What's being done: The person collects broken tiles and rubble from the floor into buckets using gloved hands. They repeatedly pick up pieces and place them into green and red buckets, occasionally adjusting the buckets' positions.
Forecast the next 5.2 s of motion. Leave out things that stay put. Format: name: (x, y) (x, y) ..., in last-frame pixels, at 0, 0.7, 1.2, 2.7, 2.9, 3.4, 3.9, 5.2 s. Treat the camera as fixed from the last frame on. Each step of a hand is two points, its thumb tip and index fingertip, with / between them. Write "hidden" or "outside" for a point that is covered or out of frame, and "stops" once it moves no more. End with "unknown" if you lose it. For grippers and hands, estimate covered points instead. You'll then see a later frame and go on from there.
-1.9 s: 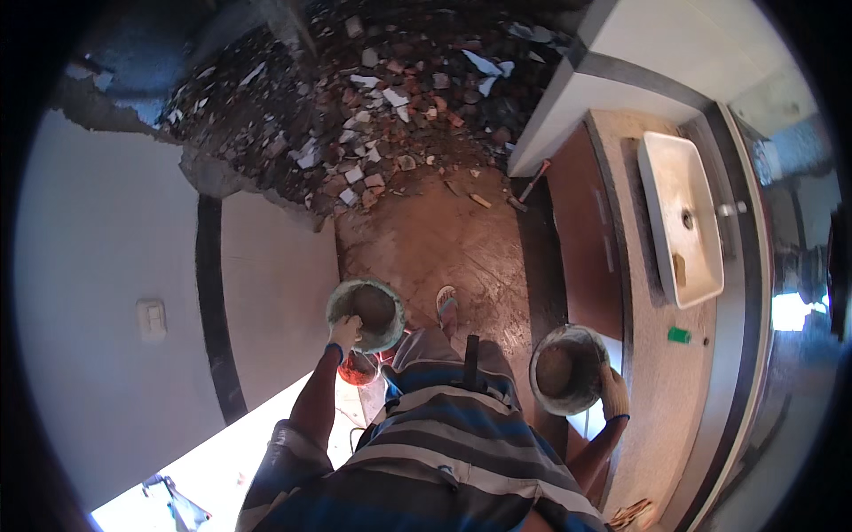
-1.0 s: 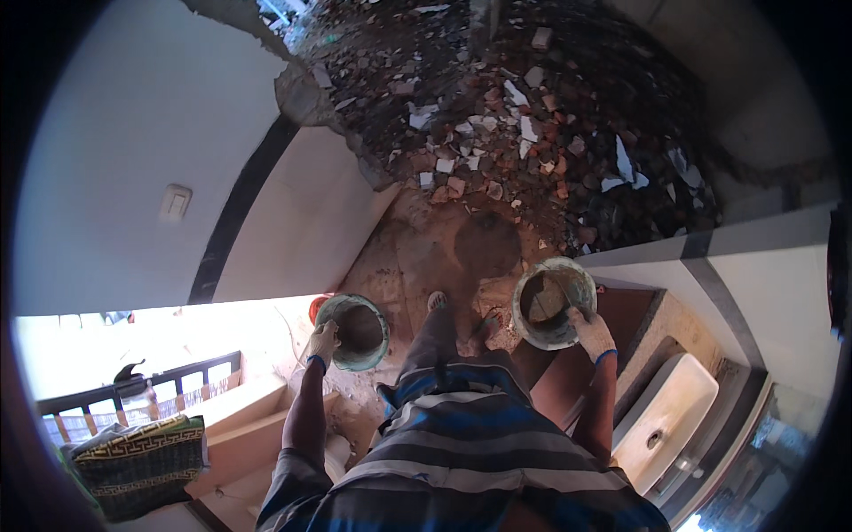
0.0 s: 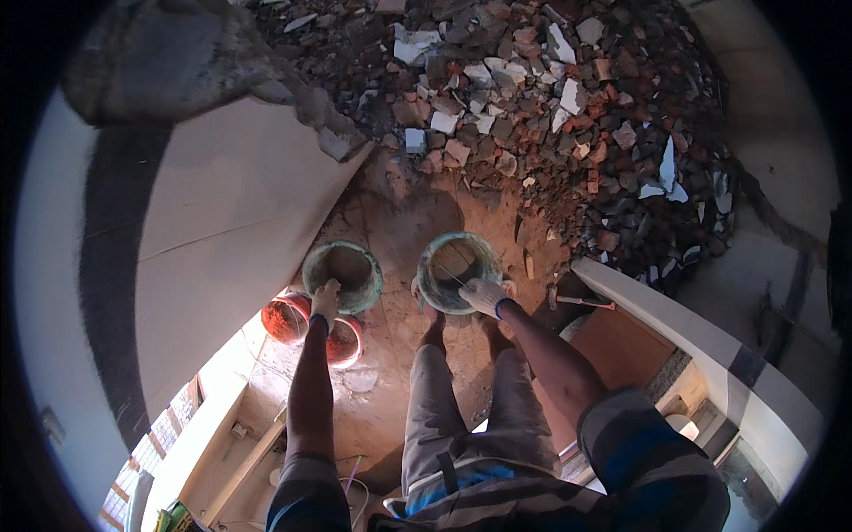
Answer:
green bucket: (342, 277) (365, 238) stops
green bucket: (459, 273) (440, 238) (440, 238) (445, 209) (443, 210) (440, 218) (435, 213) (440, 218)
trowel with wooden handle: (526, 247) (526, 247) (526, 247) (494, 203) (485, 200) (521, 209) (518, 191) (540, 220)
left hand: (333, 278)/(337, 287) (509, 398)/(514, 408) (534, 441)/(537, 455) (433, 181)/(422, 178) (437, 174)/(427, 179) (426, 182)/(422, 185) (417, 172)/(413, 178) (423, 177)/(419, 182)
right hand: (457, 289)/(466, 292) (440, 294)/(442, 291) (526, 292)/(530, 294) (508, 224)/(513, 216) (487, 214)/(491, 204) (519, 228)/(525, 220) (519, 200)/(525, 193) (538, 233)/(545, 226)

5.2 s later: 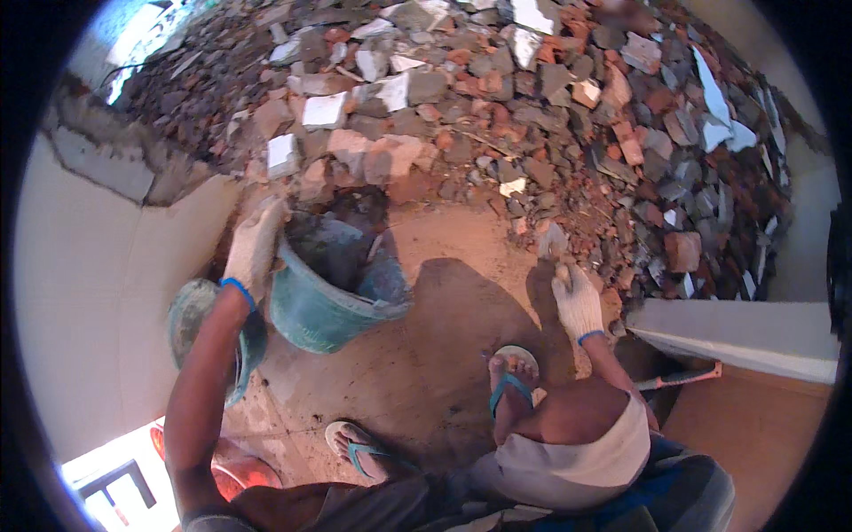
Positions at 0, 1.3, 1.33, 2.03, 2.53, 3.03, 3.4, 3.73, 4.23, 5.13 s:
green bucket: (338, 286) (329, 280) stops
trowel with wooden handle: (554, 251) (437, 210) (435, 213) (524, 276) (532, 206) (397, 223) (480, 232) stops
left hand: (277, 202)/(285, 220) (266, 197)/(270, 222) (266, 198)/(269, 222) (255, 194)/(267, 214) stops
right hand: (556, 279)/(565, 265) (451, 240)/(453, 214) (449, 243)/(451, 216) (541, 316)/(547, 298) (538, 227)/(547, 215) (439, 262)/(440, 229) (517, 209)/(521, 201) (512, 148)/(502, 152) (514, 154)/(502, 155) (497, 235)/(510, 203)

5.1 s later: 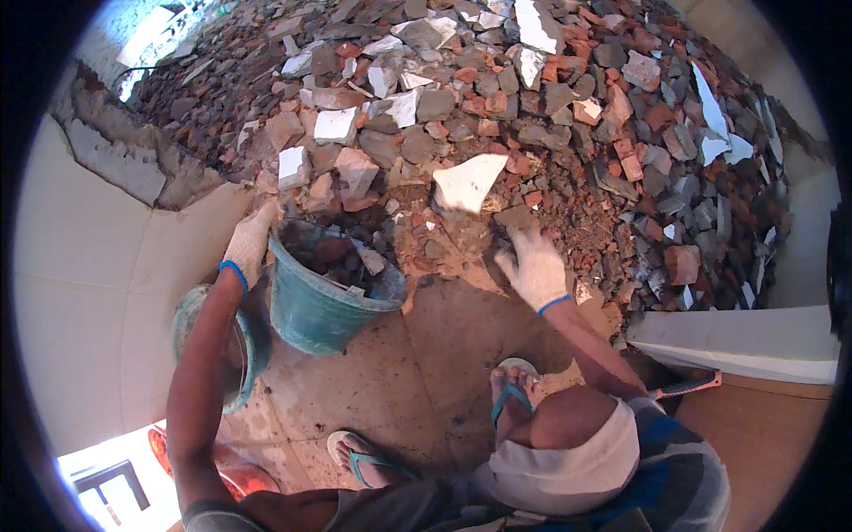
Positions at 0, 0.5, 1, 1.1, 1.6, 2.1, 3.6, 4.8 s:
trowel with wooden handle: (479, 247) (459, 295) (474, 307) (474, 307) (474, 307) (474, 307) (450, 231) (526, 246)
hammer with orange handle: (682, 387) (682, 387) (659, 391) (656, 396) (606, 241) (514, 233) (574, 305) (574, 305)
right hand: (501, 250)/(514, 220) (486, 327)/(495, 314) (628, 406)/(632, 392) (635, 410)/(639, 398) (600, 262)/(609, 257) (503, 227)/(516, 230) (467, 253)/(473, 246) (529, 266)/(522, 275)

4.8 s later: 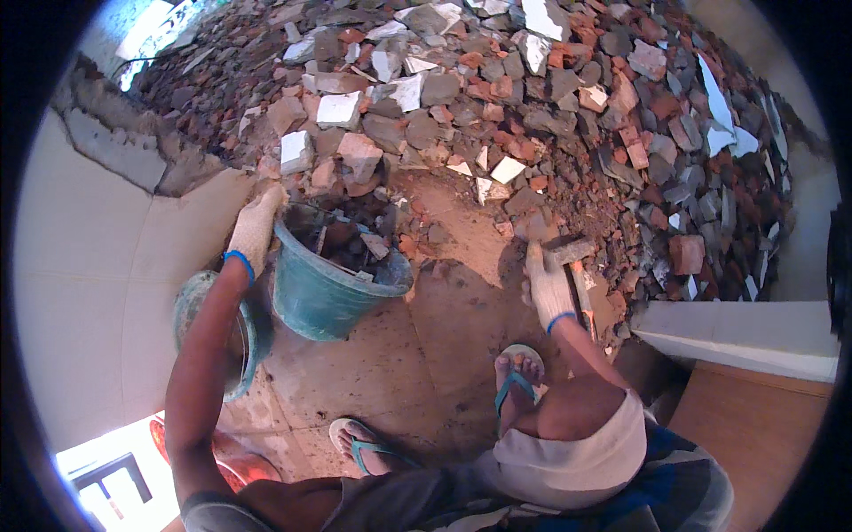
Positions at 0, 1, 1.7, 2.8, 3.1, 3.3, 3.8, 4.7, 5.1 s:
trowel with wooden handle: (531, 231) (426, 222) (531, 166) (450, 168) (573, 196) (550, 182) (494, 198) (526, 195) (446, 194)
right hand: (534, 251)/(526, 261) (469, 272)/(471, 239) (540, 202)/(549, 181) (463, 224)/(474, 196) (569, 230)/(582, 217) (553, 208)/(563, 194) (499, 220)/(508, 207) (524, 219)/(532, 205) (455, 215)/(462, 201)

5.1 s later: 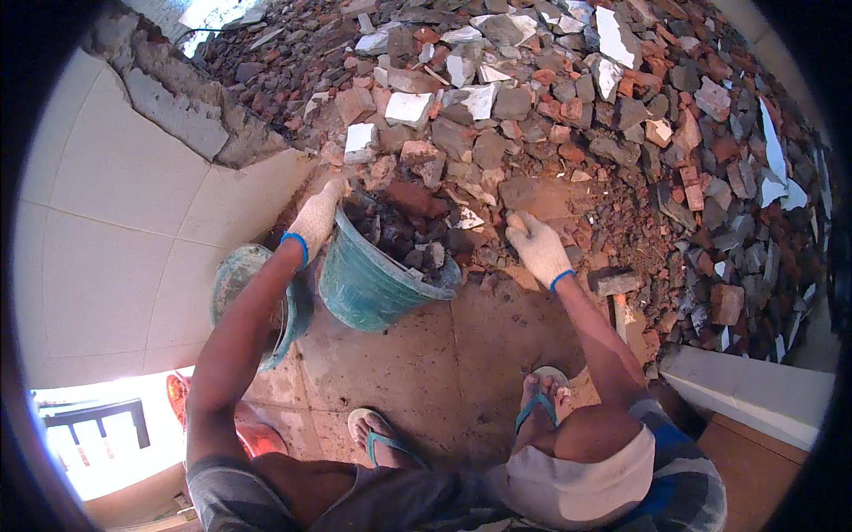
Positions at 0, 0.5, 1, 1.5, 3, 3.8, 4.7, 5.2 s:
green bucket: (385, 266) (383, 267) (386, 267) (382, 267) (371, 349) (362, 359) stops
trowel with wooden handle: (506, 207) (435, 242) (570, 226) (452, 210) (575, 319) (466, 242) (441, 229) (441, 257)
pinkish brick chunk: (422, 161) (422, 161) (422, 161) (422, 161) (422, 161) (422, 161) (405, 175) (375, 228)
left hand: (342, 182)/(341, 208) (338, 177)/(340, 208) (343, 177)/(336, 209) (345, 181)/(347, 208) (303, 392)/(323, 381) (339, 247)/(331, 223) (420, 189)/(387, 163) (373, 231)/(347, 210)
right hand: (511, 229)/(519, 216) (476, 288)/(477, 253) (567, 262)/(576, 247) (480, 259)/(485, 228) (576, 357)/(572, 355) (478, 257)/(476, 253) (458, 244)/(457, 236) (462, 299)/(461, 268)

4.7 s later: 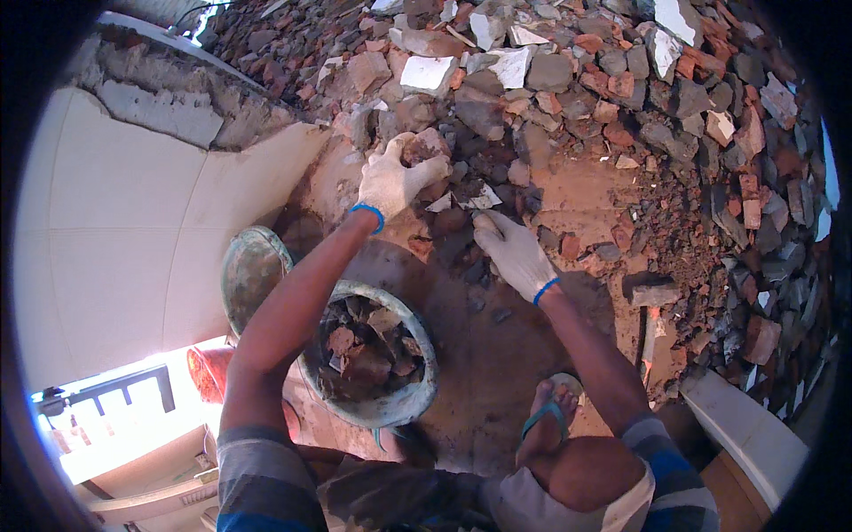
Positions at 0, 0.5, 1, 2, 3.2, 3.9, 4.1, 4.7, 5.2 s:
trowel with wooden handle: (463, 213) (454, 257) (385, 335) (483, 285) (453, 354) (603, 224) (559, 176) (522, 174) (513, 199)
pinkish brick chunk: (425, 150) (380, 219) (337, 332) (337, 332) (337, 332) (337, 332) hidden hidden hidden
dark rubble chunk: hidden hidden hidden hidden hidden (477, 104) (477, 104) (487, 117) (482, 133)
left hand: (441, 166)/(406, 135) (374, 228)/(353, 195) (323, 371)/(306, 318) (467, 219)/(416, 199) (319, 343)/(327, 322) (415, 158)/(392, 132) (476, 124)/(440, 88) (506, 140)/(471, 100) (500, 167)/(460, 109)
right hand: (480, 233)/(481, 221) (473, 309)/(477, 269) (434, 372)/(411, 338) (489, 319)/(498, 295) (469, 402)/(460, 367) (613, 255)/(610, 251) (575, 199)/(571, 198) (535, 189)/(529, 190) (524, 220)/(514, 220)

